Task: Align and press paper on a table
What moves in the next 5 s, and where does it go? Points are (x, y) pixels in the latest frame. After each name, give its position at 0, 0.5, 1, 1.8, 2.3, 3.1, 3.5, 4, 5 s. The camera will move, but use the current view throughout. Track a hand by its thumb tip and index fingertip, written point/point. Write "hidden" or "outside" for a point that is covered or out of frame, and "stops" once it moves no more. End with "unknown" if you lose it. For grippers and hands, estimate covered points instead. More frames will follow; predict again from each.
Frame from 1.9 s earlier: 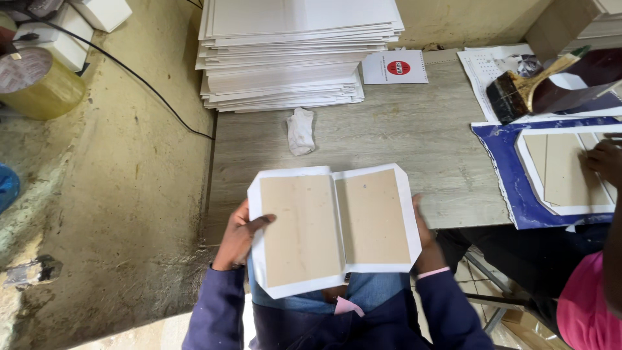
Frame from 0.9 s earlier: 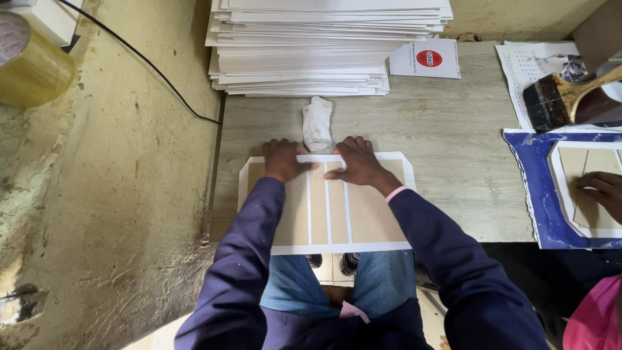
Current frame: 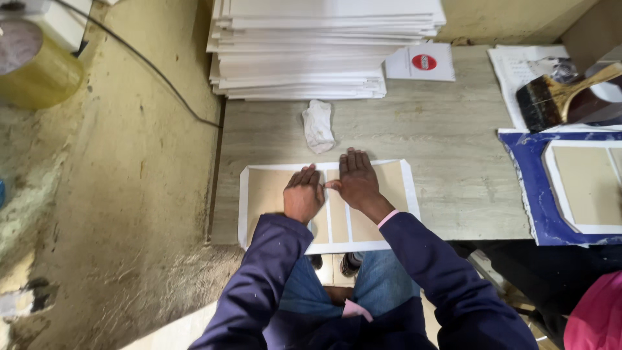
cardboard cover wrapped in white paper: (328, 206) (328, 208) (328, 207) (327, 208) (327, 209) (328, 211) (324, 226) (323, 237) (336, 196)
crumpled white cloth: (318, 126) (318, 126) (318, 126) (404, 135) (343, 141) (301, 125) (321, 141) (321, 124) (321, 124)
left hand: (316, 184)/(318, 174) (289, 176)/(288, 171) (289, 183)/(279, 165) (276, 182)/(277, 171) (279, 180)/(279, 168) (325, 268)/(317, 287) (272, 245)/(264, 240) (305, 230)/(295, 222) (299, 168)/(288, 159)
right hand: (324, 184)/(343, 160) (333, 183)/(348, 158) (351, 179)/(374, 157) (389, 164)/(393, 160) (324, 164)/(327, 161) (315, 157)/(315, 131) (335, 164)/(336, 153) (299, 213)/(305, 208) (341, 175)/(351, 155)

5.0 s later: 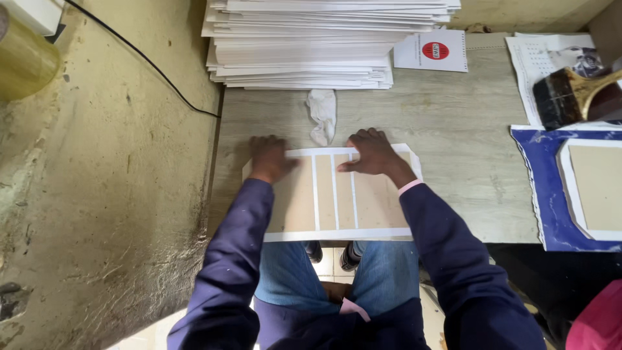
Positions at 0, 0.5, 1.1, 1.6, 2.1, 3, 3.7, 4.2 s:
cardboard cover wrapped in white paper: (334, 192) (332, 197) (332, 201) (332, 198) (333, 202) (332, 204) (342, 219) (339, 231)
crumpled white cloth: (322, 116) (322, 116) (322, 116) (322, 116) (317, 119) (316, 136) (277, 106) (277, 106)
left hand: (296, 163)/(285, 153) (319, 178)/(321, 167) (311, 178)/(310, 167) (289, 175)/(286, 166) (294, 177)/(288, 160) (290, 176)/(288, 166) (269, 248)/(273, 247) (282, 169)/(283, 165)
right hand: (340, 171)/(351, 151) (329, 175)/(335, 164) (334, 175)/(353, 160) (353, 171)/(383, 152) (316, 145)/(312, 133) (311, 161)/(311, 157) (350, 186)/(359, 178) (354, 146)/(348, 143)

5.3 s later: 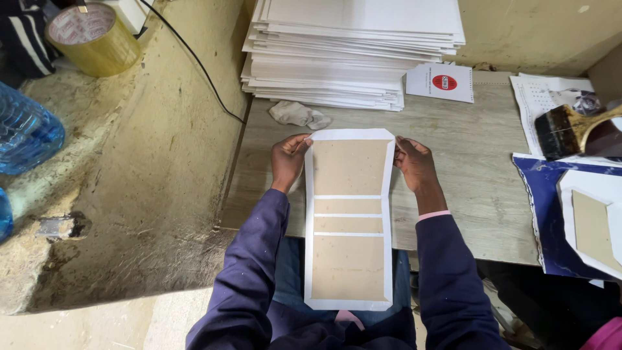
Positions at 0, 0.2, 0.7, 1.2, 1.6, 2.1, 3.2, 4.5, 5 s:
cardboard cover wrapped in white paper: (348, 215) (348, 217) (348, 224) (346, 224) (336, 226) (335, 224) (335, 227) (352, 239) (349, 236)
crumpled white cloth: (299, 116) (299, 116) (299, 116) (299, 116) (299, 116) (299, 116) (333, 144) (387, 131) (387, 131)
left hand: (310, 140)/(310, 134) (309, 143)/(307, 136) (304, 156)/(310, 147) (311, 147)/(315, 148) (310, 154)/(313, 149) (324, 168)/(323, 153) (317, 167)/(316, 157) (295, 167)/(303, 164) (309, 158)/(313, 156)
right hand: (396, 137)/(394, 139) (393, 139)/(389, 145) (393, 146)/(389, 149) (391, 151)/(382, 148) (324, 171)/(333, 150) (327, 171)/(333, 172) (347, 157)/(349, 156) (392, 178)/(399, 180) (392, 158)/(391, 154)

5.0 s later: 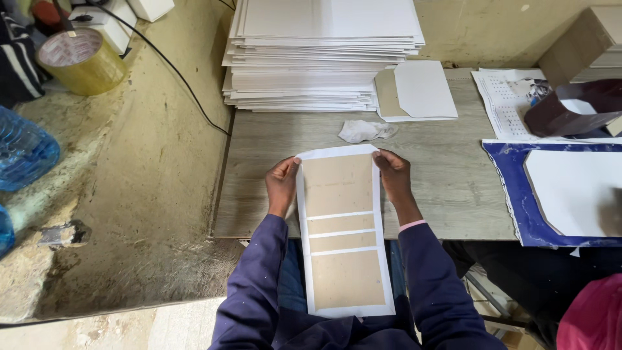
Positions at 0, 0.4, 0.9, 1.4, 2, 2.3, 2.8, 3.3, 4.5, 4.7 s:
cardboard cover wrapped in white paper: (342, 230) (341, 233) (340, 235) (342, 235) (341, 231) (338, 230) (340, 230) (340, 232) (343, 234) (354, 240)
crumpled white cloth: (366, 131) (366, 131) (366, 131) (366, 131) (366, 131) (366, 131) (366, 131) (366, 131) (409, 170) (414, 173)
left hand: (298, 160)/(301, 158) (298, 164)/(299, 160) (299, 167)/(299, 163) (297, 170)/(304, 162) (300, 166)/(303, 163) (300, 169)/(303, 167) (318, 177)/(318, 166) (317, 179)/(321, 169) (297, 220)/(288, 235) (310, 227)/(311, 235)
right hand: (375, 153)/(374, 149) (373, 157)/(373, 154) (377, 161)/(373, 163) (378, 162)/(376, 164) (372, 163)/(369, 162) (317, 179)/(327, 162) (323, 178)/(323, 176) (332, 179)/(350, 174) (405, 176)/(406, 175) (409, 179)/(409, 176)

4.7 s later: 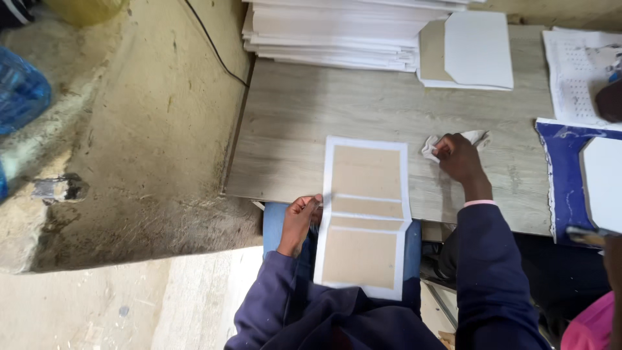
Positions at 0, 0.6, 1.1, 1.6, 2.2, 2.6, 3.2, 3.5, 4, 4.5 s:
cardboard cover wrapped in white paper: (366, 214) (322, 100) (333, 137) (332, 136) (344, 141) stops
crumpled white cloth: (442, 145) (448, 142) (389, 157) (375, 121) (367, 175) (346, 109) (329, 116) (330, 130) (326, 101) (407, 113)
left hand: (321, 196)/(321, 204) (345, 134)/(368, 88) (339, 140)/(325, 121) (335, 141)/(325, 123) (324, 145)/(313, 120) (319, 140)/(309, 122) (313, 141)/(308, 121) (312, 142)/(307, 122) (312, 141)/(308, 122) (358, 143)/(345, 124)
right hand: (436, 152)/(437, 148) (435, 151)/(438, 149) (374, 161)/(374, 158) (351, 114)/(352, 116) (352, 170)/(352, 171) (345, 109)/(344, 109) (328, 120)/(328, 122) (327, 131)/(331, 133) (331, 98)/(335, 99) (404, 105)/(411, 110)

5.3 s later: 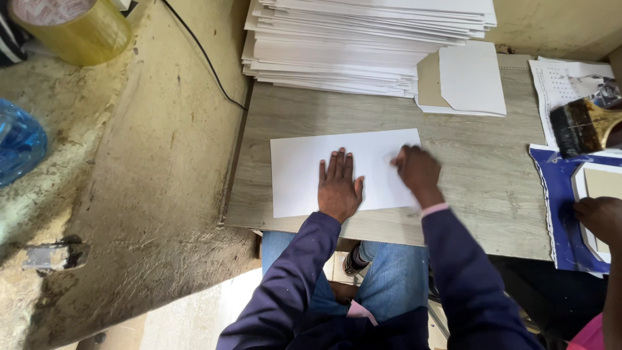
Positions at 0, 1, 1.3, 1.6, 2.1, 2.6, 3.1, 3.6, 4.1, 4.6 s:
cardboard cover wrapped in white paper: (348, 172) (348, 174) (350, 173) (347, 174) (351, 173) (348, 172) (350, 172) (351, 173) (349, 173) (355, 183)
crumpled white cloth: (398, 161) (391, 152) (352, 200) (394, 184) (378, 145) (413, 146) (372, 191) (354, 143) (389, 136) (307, 163)
left hand: (363, 178)/(352, 156) (320, 190)/(320, 167) (307, 174)/(300, 153) (308, 175)/(298, 154) (311, 171)/(300, 154) (303, 172)/(301, 155) (304, 174)/(301, 155) (303, 173)/(301, 155) (311, 175)/(301, 154) (282, 170)/(283, 165)
right hand: (393, 164)/(400, 161) (386, 159)/(387, 154) (336, 205)/(337, 207) (385, 190)/(385, 190) (352, 134)/(356, 136) (402, 135)/(409, 139) (354, 214)/(360, 217) (334, 161)/(335, 161) (367, 147)/(371, 147) (309, 239)/(324, 195)

